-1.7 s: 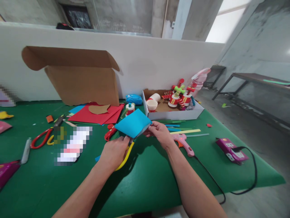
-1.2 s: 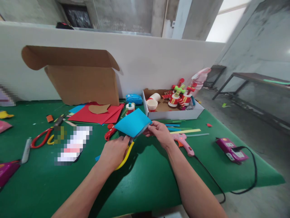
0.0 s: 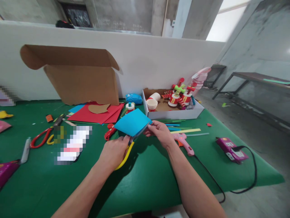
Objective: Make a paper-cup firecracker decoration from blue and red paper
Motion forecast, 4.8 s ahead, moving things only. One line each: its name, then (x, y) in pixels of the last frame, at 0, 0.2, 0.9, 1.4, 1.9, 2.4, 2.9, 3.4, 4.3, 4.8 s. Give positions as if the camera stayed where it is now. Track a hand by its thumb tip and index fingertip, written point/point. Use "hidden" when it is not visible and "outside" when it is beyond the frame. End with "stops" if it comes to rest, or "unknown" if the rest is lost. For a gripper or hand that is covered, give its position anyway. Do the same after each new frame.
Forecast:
yellow-handled scissors: (132, 142) (132, 143) (133, 142) (133, 142) (121, 149) (95, 155) stops
blue paper sheet: (133, 123) (133, 123) (133, 124) (132, 124) (136, 180) stops
narrow blue paper strip: hidden hidden hidden hidden (137, 151) (136, 155) (139, 161) (140, 168) (127, 165) (131, 163)
left hand: (125, 144)/(128, 140) (125, 145)/(128, 140) (124, 146)/(130, 140) (125, 146)/(131, 140) (124, 151)/(124, 152) (93, 155)/(92, 151) (108, 123)/(108, 124) (126, 125)/(127, 129) (138, 134)/(132, 140) (133, 129)/(137, 135)
right hand: (146, 125)/(147, 126) (148, 122)/(149, 124) (148, 123)/(147, 126) (148, 124)/(147, 126) (159, 118)/(160, 120) (159, 116)/(160, 118) (150, 122)/(152, 124) (141, 124)/(142, 126) (132, 127)/(133, 131) (134, 127)/(135, 130)

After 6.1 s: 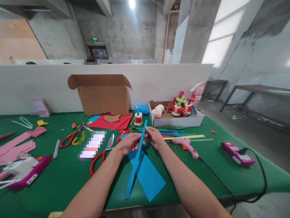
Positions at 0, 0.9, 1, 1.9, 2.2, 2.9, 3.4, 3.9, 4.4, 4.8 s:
narrow blue paper strip: (137, 157) (136, 152) (135, 151) (135, 149) (136, 151) (147, 134) (157, 124) (152, 120) (163, 119) (158, 116)
left hand: (144, 133)/(147, 136) (145, 134)/(145, 138) (145, 134)/(145, 139) (145, 136)/(144, 141) (145, 136)/(143, 141) (146, 142)/(145, 146) (143, 136)/(142, 139) (131, 124)/(130, 126) (139, 128)/(138, 131) (147, 132)/(147, 137)
right hand: (144, 126)/(145, 131) (140, 129)/(141, 133) (141, 129)/(142, 133) (153, 120)/(152, 125) (141, 131)/(142, 135) (154, 121)/(155, 125) (166, 116)/(166, 119) (164, 117)/(165, 120) (148, 123)/(147, 125) (144, 130)/(143, 128)

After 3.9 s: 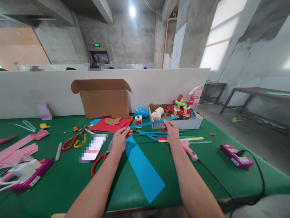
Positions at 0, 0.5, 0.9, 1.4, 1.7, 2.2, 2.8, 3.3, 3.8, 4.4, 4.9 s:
yellow-handled scissors: (110, 151) (110, 151) (110, 151) (110, 156) (110, 156) (137, 134) (142, 138) stops
narrow blue paper strip: (152, 123) (162, 122) (157, 119) (154, 117) (156, 116) (164, 111) (169, 111) (164, 113) stops
left hand: (131, 127)/(130, 129) (139, 130)/(138, 134) (146, 134)/(146, 139) (107, 165)/(106, 161) (102, 167)/(104, 159) (135, 141)/(135, 140) (138, 146)/(136, 142) stops
right hand: (163, 119)/(164, 123) (147, 126)/(147, 127) (143, 132)/(143, 131) (143, 137)/(143, 130) (144, 136)/(144, 128) (151, 130)/(152, 125) (154, 129)/(154, 123) stops

